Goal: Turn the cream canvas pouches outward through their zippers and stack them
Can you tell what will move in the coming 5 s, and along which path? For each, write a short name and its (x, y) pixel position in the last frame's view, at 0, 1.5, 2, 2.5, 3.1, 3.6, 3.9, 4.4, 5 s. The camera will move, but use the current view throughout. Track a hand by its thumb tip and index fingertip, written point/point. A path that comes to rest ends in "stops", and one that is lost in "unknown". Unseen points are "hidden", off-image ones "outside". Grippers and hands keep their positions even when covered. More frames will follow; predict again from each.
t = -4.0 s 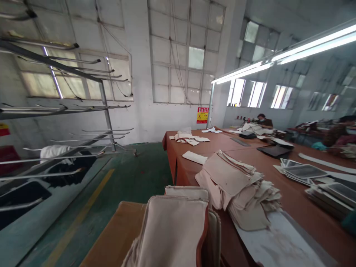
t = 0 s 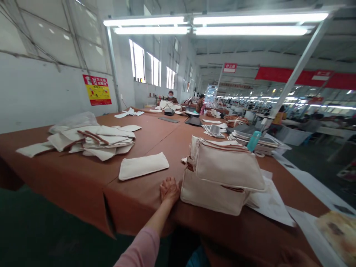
cream canvas zipper pouch: (144, 165) hidden hidden (279, 255) outside outside outside outside outside

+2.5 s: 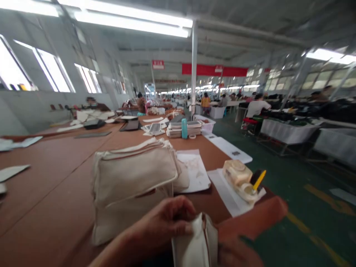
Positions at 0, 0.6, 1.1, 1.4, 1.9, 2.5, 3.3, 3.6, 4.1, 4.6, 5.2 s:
cream canvas zipper pouch: (195, 243) outside outside outside outside outside outside outside hidden hidden hidden
left hand: (197, 236)/(194, 223) outside/(171, 255) (170, 266)/outside outside outside outside outside outside (193, 244)/outside unknown

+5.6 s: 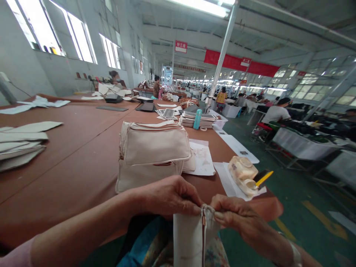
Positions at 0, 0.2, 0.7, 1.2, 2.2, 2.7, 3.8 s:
cream canvas zipper pouch: (196, 237) (198, 236) (203, 236) (205, 229) (202, 235) (198, 240) (202, 243)
left hand: (205, 219)/(201, 217) (203, 215)/(200, 216) (191, 207)/(191, 213) (199, 197)/(199, 203) (207, 205)/(203, 210) (206, 203)/(204, 215) (214, 209)/(203, 218)
right hand: (215, 215)/(218, 226) (212, 209)/(213, 220) (210, 202)/(211, 218) (213, 193)/(212, 204) (210, 201)/(211, 206) (211, 210)/(211, 214) (220, 210)/(224, 223)

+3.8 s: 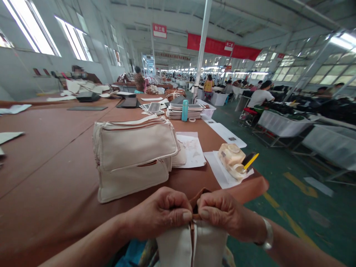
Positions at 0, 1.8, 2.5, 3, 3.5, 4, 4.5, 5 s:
cream canvas zipper pouch: (192, 243) (209, 118) (200, 133) stops
cream canvas zipper pouch: (138, 145) (138, 145) (138, 142) (124, 124) (121, 220) (180, 263) outside (179, 247)
left hand: (195, 217)/(185, 226) (138, 136)/(138, 129) (146, 114)/(147, 114) (136, 83)/(136, 84) (101, 158)/(115, 152) (162, 244)/(167, 231) (180, 265)/(180, 245) (174, 231)/(175, 230)
right hand: (203, 215)/(209, 226) (221, 109)/(223, 110) (163, 172)/(160, 168) (131, 161)/(139, 145) (170, 155)/(154, 152) (202, 251)/(196, 239) (183, 257)/(190, 248) (181, 214)/(185, 226)

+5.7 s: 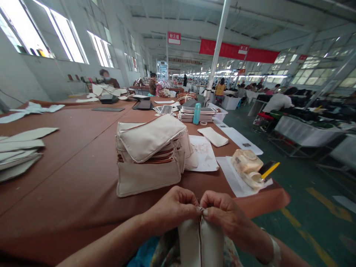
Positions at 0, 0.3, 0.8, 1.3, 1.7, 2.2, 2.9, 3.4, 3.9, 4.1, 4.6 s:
cream canvas zipper pouch: (201, 241) (204, 240) (206, 239) (207, 240) (209, 239) (205, 233) (212, 235) (209, 245) (219, 247) (234, 240) (195, 252)
left hand: (201, 215)/(198, 218) (200, 213)/(203, 218) (205, 212)/(206, 218) (203, 210)/(204, 215) (202, 210)/(203, 215) (205, 189)/(207, 216) (215, 214)/(199, 220) (222, 233)/(206, 229) (218, 222)/(196, 224) (203, 241)/(185, 229) (200, 224)/(188, 228)
right hand: (204, 214)/(205, 218) (206, 209)/(208, 213) (215, 213)/(210, 210) (212, 212)/(211, 215) (211, 209)/(209, 209) (219, 215)/(215, 217) (217, 206)/(223, 221) (219, 214)/(221, 224) (221, 220)/(226, 224) (242, 202)/(244, 208) (223, 245)/(231, 232)

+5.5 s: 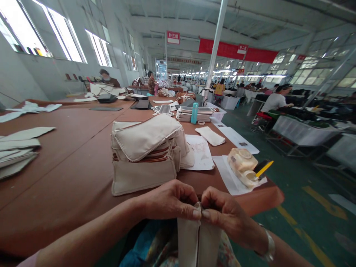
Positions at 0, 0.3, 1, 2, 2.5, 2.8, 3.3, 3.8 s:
cream canvas zipper pouch: (199, 239) (196, 237) (195, 236) (189, 238) (199, 237) (203, 240) (200, 242) (197, 242)
left hand: (203, 220)/(199, 215) (207, 219)/(200, 215) (196, 215)/(199, 218) (204, 220)/(198, 231) (202, 214)/(199, 224) (204, 221)/(199, 231) (195, 216)/(193, 224) (196, 205)/(193, 223)
right hand: (202, 214)/(207, 213) (207, 213)/(209, 218) (209, 199)/(208, 208) (212, 212)/(213, 215) (209, 219)/(208, 218) (209, 216)/(209, 218) (198, 215)/(203, 213) (208, 219)/(205, 225)

